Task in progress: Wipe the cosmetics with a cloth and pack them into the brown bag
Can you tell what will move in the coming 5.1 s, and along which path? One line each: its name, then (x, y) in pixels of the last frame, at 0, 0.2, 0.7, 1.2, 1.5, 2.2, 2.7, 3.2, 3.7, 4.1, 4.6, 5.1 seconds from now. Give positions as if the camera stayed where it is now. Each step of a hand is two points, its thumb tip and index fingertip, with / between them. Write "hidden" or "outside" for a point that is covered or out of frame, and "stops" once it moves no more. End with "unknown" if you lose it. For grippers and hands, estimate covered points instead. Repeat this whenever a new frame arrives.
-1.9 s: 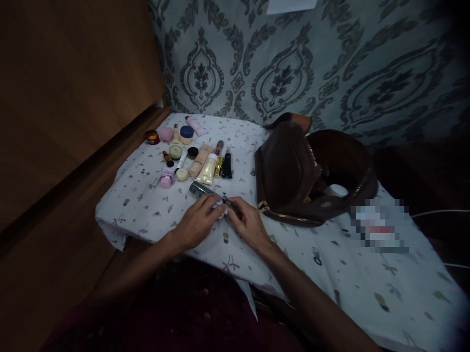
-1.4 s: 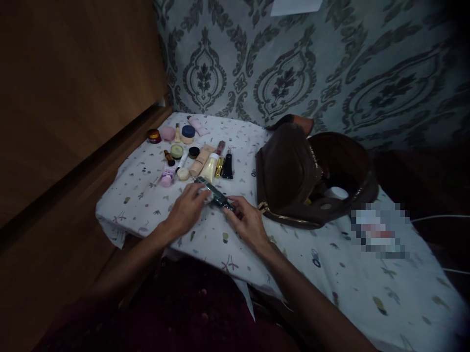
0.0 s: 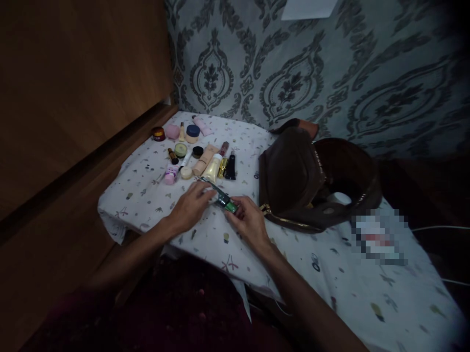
dark green bottle: (219, 197) (221, 198) (216, 192) (219, 198) (216, 198) (233, 193) (227, 189) (236, 217) (414, 255) outside (379, 160) (346, 170)
white cloth: (208, 192) (210, 188) (225, 210) (198, 184) (188, 184) (198, 198) (191, 194) (232, 207) hidden hidden hidden hidden
left hand: (205, 198)/(217, 193) (207, 194)/(219, 190) (219, 215)/(234, 211) (200, 181)/(203, 176) (196, 179)/(195, 179) (204, 195)/(202, 187) (201, 195)/(201, 180) (242, 201)/(242, 195) (323, 190)/(344, 180) (314, 189)/(322, 179) (312, 188)/(332, 179) (309, 187)/(341, 177)
right hand: (228, 211)/(228, 201) (229, 209)/(230, 201) (233, 201)/(228, 200) (230, 206)/(227, 200) (230, 207)/(226, 196) (222, 202)/(226, 191) (218, 203)/(223, 191) (222, 227)/(227, 208) (371, 251)/(364, 227) outside (345, 166)/(356, 150) (324, 183)/(329, 178)

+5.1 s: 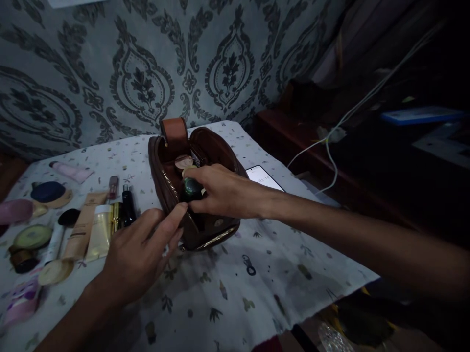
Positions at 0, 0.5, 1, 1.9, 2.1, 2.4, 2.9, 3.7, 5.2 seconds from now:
dark green bottle: (192, 188) (189, 184) (182, 167) (181, 170) (181, 169) (181, 169) (180, 170) (172, 176) hidden
left hand: (174, 227)/(189, 203) (175, 227)/(185, 206) (176, 228)/(185, 205) (176, 233)/(187, 205) (176, 232)/(189, 204) (177, 232)/(189, 204) (175, 233)/(187, 204) (173, 241)/(182, 206) outside
right hand: (191, 203)/(189, 198) (188, 195)/(180, 191) (179, 169)/(175, 160) (181, 176)/(170, 155) (181, 172)/(173, 161) (179, 171)/(180, 162) (180, 169)/(178, 153) (199, 232)/(202, 228) (95, 273)/(88, 270)

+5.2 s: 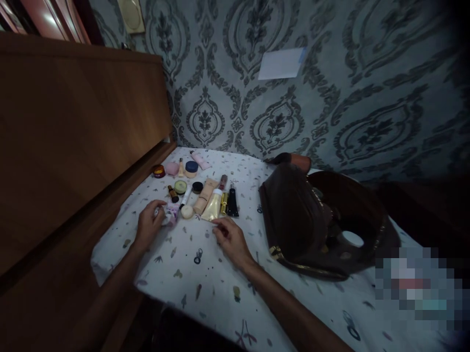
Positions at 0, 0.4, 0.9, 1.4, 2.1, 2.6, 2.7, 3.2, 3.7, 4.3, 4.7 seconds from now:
white cloth: (166, 215) (165, 215) (167, 215) hidden hidden (197, 187) (192, 196) (177, 222) (237, 246) (193, 226) (193, 226)
pale pink tube with silver cap: (200, 159) (200, 159) (200, 159) (200, 159) (204, 165) (209, 170) (207, 185) (204, 227) (202, 231) stops
left hand: (163, 206)/(167, 204) (174, 212)/(171, 207) (173, 210)/(172, 208) (205, 175)/(206, 175) (217, 170)/(219, 167) (205, 164)/(205, 162) (198, 174)/(198, 173) (189, 215)/(182, 209) (230, 251)/(241, 247) (188, 234)/(197, 227) (188, 234)/(197, 224)
right hand: (215, 228)/(210, 223) (214, 229)/(208, 221) (214, 229)/(208, 221) (216, 230)/(209, 225) (218, 229)/(211, 227) (224, 220)/(227, 206) (225, 218)/(234, 200) (225, 245)/(224, 235) (229, 248)/(226, 241) (223, 248)/(224, 239) (223, 249)/(224, 240)

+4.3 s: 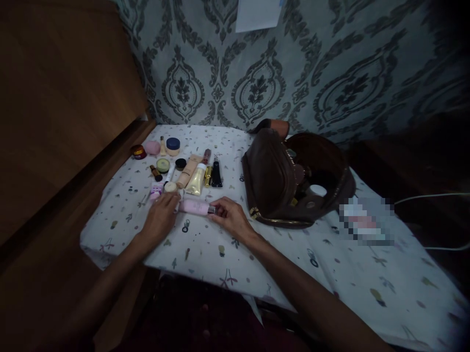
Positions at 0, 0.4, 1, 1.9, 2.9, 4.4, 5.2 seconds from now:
white cloth: (178, 200) (179, 200) (182, 201) (198, 215) (200, 213) (180, 193) (174, 195)
pale pink tube with silver cap: (191, 206) (190, 207) (190, 210) (189, 201) (191, 201) (198, 202) (194, 195)
left hand: (174, 208)/(183, 200) (174, 208)/(182, 198) (177, 211)/(186, 203) (188, 221)/(200, 204) (188, 219)/(201, 204) (176, 204)/(184, 186) (178, 189)/(174, 181)

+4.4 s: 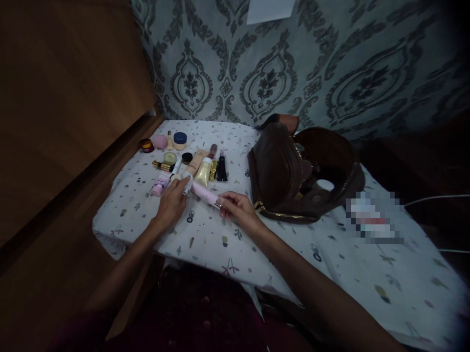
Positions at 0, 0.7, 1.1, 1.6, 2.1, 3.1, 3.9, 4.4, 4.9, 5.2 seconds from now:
white cloth: (186, 185) (181, 186) (197, 199) (198, 198) (184, 179) (188, 198) (211, 184) (260, 197) (290, 194) (295, 194)
pale pink tube with silver cap: (203, 193) (200, 186) (201, 180) (202, 184) (200, 188) (212, 201) (263, 189) (414, 222) (416, 156) (335, 163)
left hand: (183, 195)/(190, 178) (184, 180)/(181, 173) (200, 182)/(202, 184) (200, 178)/(198, 174) (189, 169)/(189, 167) (195, 200)/(196, 189) (222, 183)/(213, 178) (269, 193)/(264, 187) (285, 187)/(306, 174) (290, 190)/(311, 174)
right hand: (217, 198)/(217, 200) (217, 201)/(212, 196) (218, 200)/(213, 196) (212, 208)/(216, 198) (209, 209)/(209, 199) (215, 206)/(216, 194) (272, 203)/(270, 188) (451, 244)/(462, 226) (428, 148)/(405, 143) (331, 162)/(325, 159)

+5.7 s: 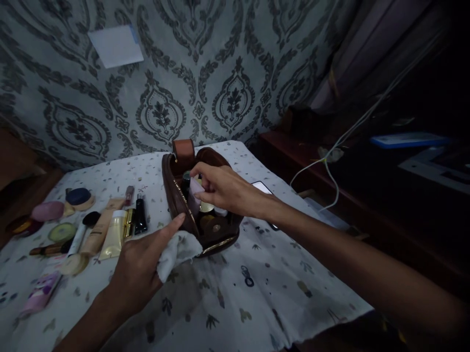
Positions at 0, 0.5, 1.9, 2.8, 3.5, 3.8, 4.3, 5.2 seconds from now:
white cloth: (176, 251) (178, 257) (178, 260) (136, 294) (118, 290) (121, 279) (112, 283) (74, 280)
black cosmetic tube: (140, 214) (140, 214) (140, 214) (140, 214) (140, 214) (140, 214) (145, 210) (122, 262)
left hand: (173, 249)/(184, 216) (174, 250)/(183, 216) (171, 254)/(182, 216) (138, 283)/(152, 263) (118, 283)/(131, 263) (113, 284)/(129, 263) (108, 294)/(124, 273) (70, 272)/(86, 272)
right hand: (199, 193)/(189, 180) (197, 185)/(187, 175) (191, 187)/(191, 188) (213, 254)/(198, 247) (180, 273)/(166, 261) (129, 248)/(125, 236) (139, 227)/(138, 215) (115, 264)/(116, 262)

